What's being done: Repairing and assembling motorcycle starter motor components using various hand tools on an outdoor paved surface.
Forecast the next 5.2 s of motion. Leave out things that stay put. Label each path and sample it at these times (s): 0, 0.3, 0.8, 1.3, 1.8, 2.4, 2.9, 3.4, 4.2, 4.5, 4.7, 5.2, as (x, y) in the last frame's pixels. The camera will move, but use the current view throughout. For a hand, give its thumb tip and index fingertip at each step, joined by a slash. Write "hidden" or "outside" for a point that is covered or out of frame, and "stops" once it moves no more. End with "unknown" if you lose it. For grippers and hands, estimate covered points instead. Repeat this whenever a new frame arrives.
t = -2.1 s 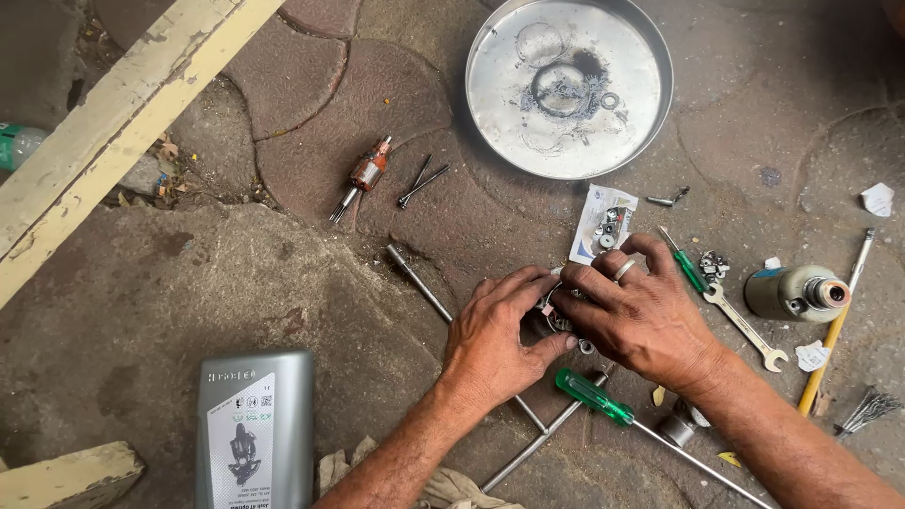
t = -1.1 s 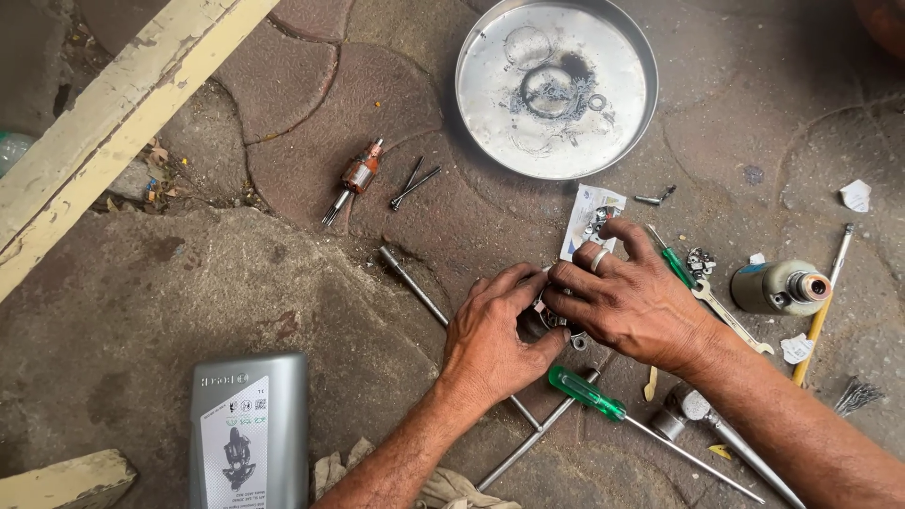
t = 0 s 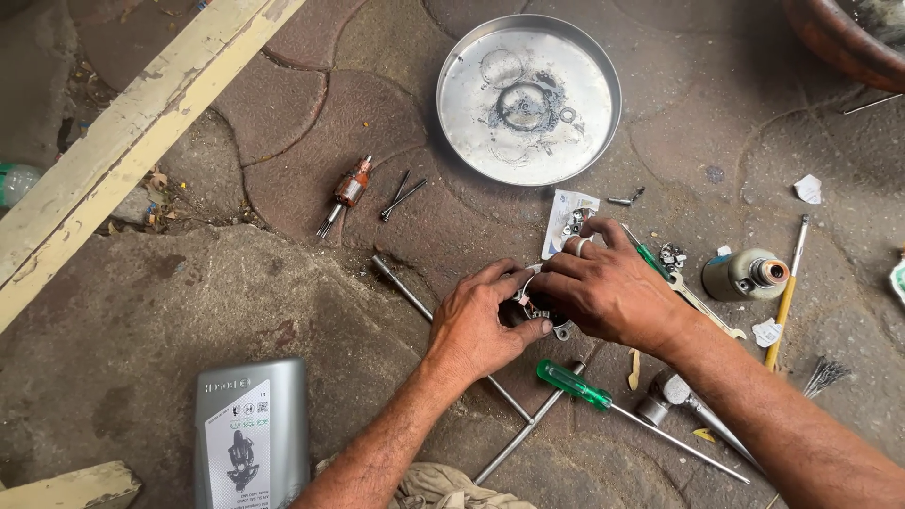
long green-handled screwdriver: (617, 407) (617, 403) (820, 353) (718, 298) (689, 293) (673, 296) (624, 281) (612, 278) (608, 284) (618, 281) (609, 311) (604, 305)
left hand: (549, 332)/(525, 278) (547, 329)/(524, 273) (534, 307)/(525, 274) (533, 299)/(520, 274) stops
right hand: (550, 313)/(532, 286) (598, 402)/(594, 364) (809, 374)/(822, 332) (701, 301)/(889, 276) (675, 295)/(877, 269) (656, 302)/(823, 278) (600, 308)/(774, 258) (589, 310)/(761, 234) (623, 284)/(730, 264) (670, 271)/(765, 239) (660, 294)/(756, 290) (645, 278)/(754, 283)

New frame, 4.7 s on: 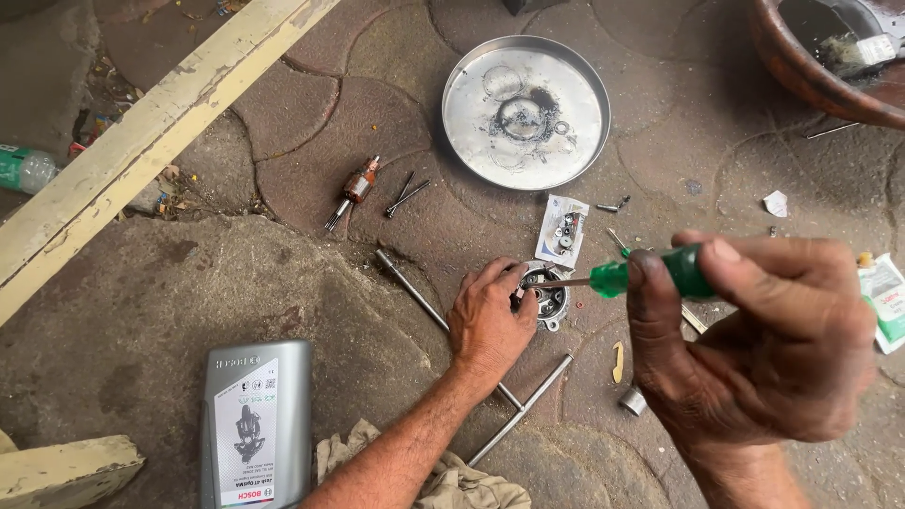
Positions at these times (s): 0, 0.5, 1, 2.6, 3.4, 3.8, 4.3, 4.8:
round metal starter motor housing: (543, 294) (541, 295) (543, 294) (570, 314) (570, 314) (570, 314) (539, 350) (547, 315)
long green-handled screwdriver: (608, 280) (603, 280) (589, 276) (667, 292) (651, 278) (651, 301) (602, 337) (634, 275)
left hand: (529, 300)/(517, 274) (528, 300)/(515, 274) (531, 298)/(519, 273) outside outside outside/(435, 482) (554, 371)/(539, 285) (535, 346)/(542, 281)
right hand: (652, 263)/(729, 258) (638, 256)/(728, 256) (609, 259)/(701, 252) (661, 269)/(701, 266) (662, 247)/(716, 241) (676, 269)/(724, 264) (622, 264)/(672, 275) (639, 267)/(687, 238)

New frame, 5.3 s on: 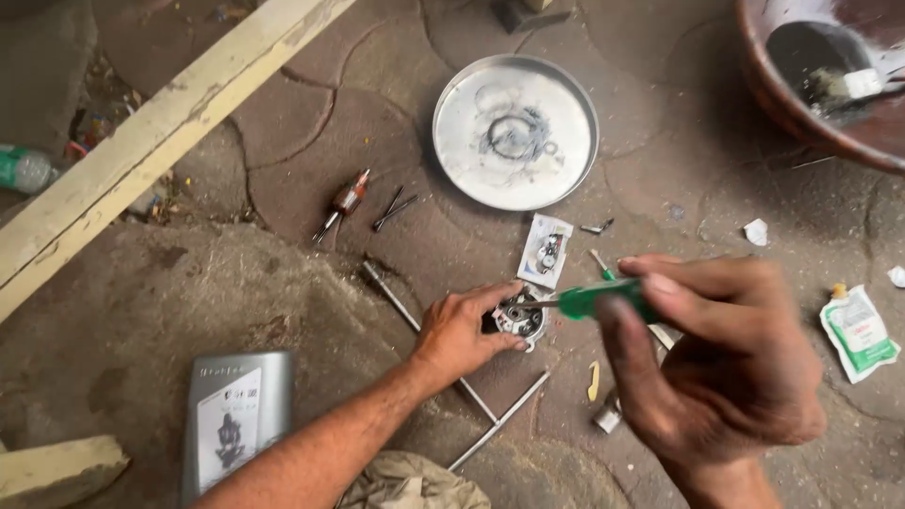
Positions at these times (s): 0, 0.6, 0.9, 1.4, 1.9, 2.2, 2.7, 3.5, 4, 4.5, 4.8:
round metal starter motor housing: (519, 315) (517, 331) (516, 333) (524, 331) (523, 331) (523, 332) (520, 338) (519, 328) (523, 334) stops
long green-handled screwdriver: (575, 303) (552, 314) (600, 327) (633, 347) (624, 328) (652, 336) (641, 336) (658, 336) (621, 349) (658, 342) (633, 324)
left hand: (521, 349)/(520, 288) (532, 366)/(526, 301) (530, 367)/(527, 302) (536, 369)/(536, 306) (537, 370)/(536, 305) (536, 369)/(536, 306) (534, 371)/(536, 307) (540, 362)/(540, 299) (542, 371)/(545, 304) (544, 366)/(547, 301) (543, 371)/(545, 308)
right hand: (623, 295)/(668, 289) (598, 309)/(658, 287) (621, 380)/(615, 311) (679, 375)/(639, 356) (700, 355)/(631, 329) (692, 373)/(654, 329) (656, 371)/(639, 309) (712, 332)/(652, 291) (716, 396)/(637, 357) (706, 357)/(654, 325) (694, 367)/(645, 331)

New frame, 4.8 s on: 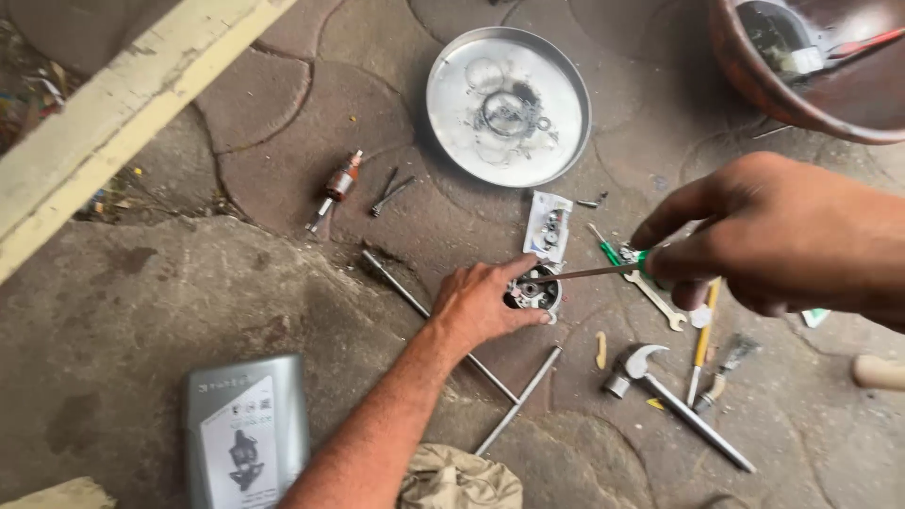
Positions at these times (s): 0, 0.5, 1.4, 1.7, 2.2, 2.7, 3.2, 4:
long green-handled screwdriver: (643, 264) (677, 297) (636, 281) (695, 306) (707, 317) (704, 318) (678, 277) (711, 279)
left hand: (538, 324)/(531, 262) (544, 325)/(537, 263) (538, 321)/(529, 257) (553, 301)/(524, 253) (558, 298)/(521, 257) stops
right hand: (708, 297)/(655, 270) (730, 327)/(666, 301) (657, 291)/(633, 281) (725, 334)/(691, 311) (734, 344)/(704, 312) (733, 347)/(696, 313) (732, 287)/(674, 284) (762, 303)/(711, 252)

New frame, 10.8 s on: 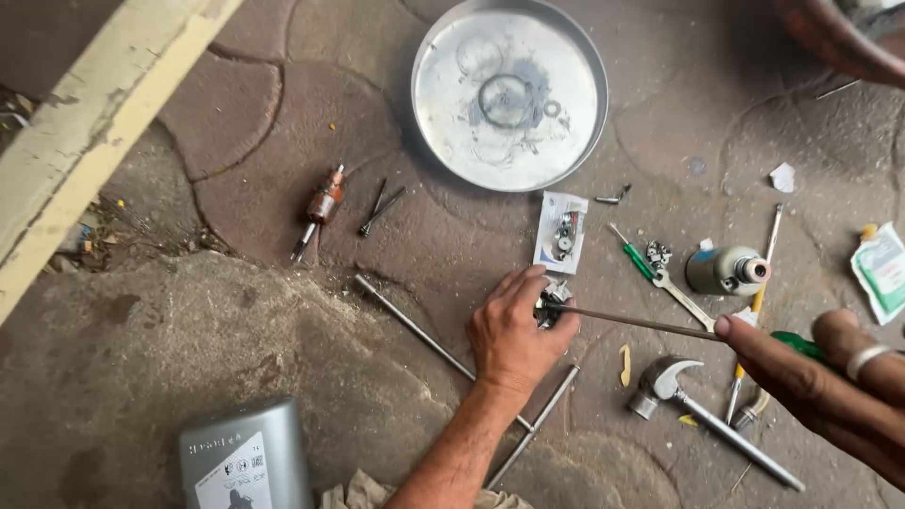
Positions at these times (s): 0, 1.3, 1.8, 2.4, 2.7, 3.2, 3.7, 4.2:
round metal starter motor housing: (552, 307) (546, 310) (540, 323) (531, 307) (529, 302) (523, 301) (535, 310) (524, 302)
left hand: (567, 309)/(545, 280) (562, 303)/(545, 285) (551, 364)/(540, 267) (558, 352)/(528, 270) (553, 346)/(516, 255) (508, 345)/(526, 259) (480, 323)/(576, 278) (518, 342)/(516, 258)

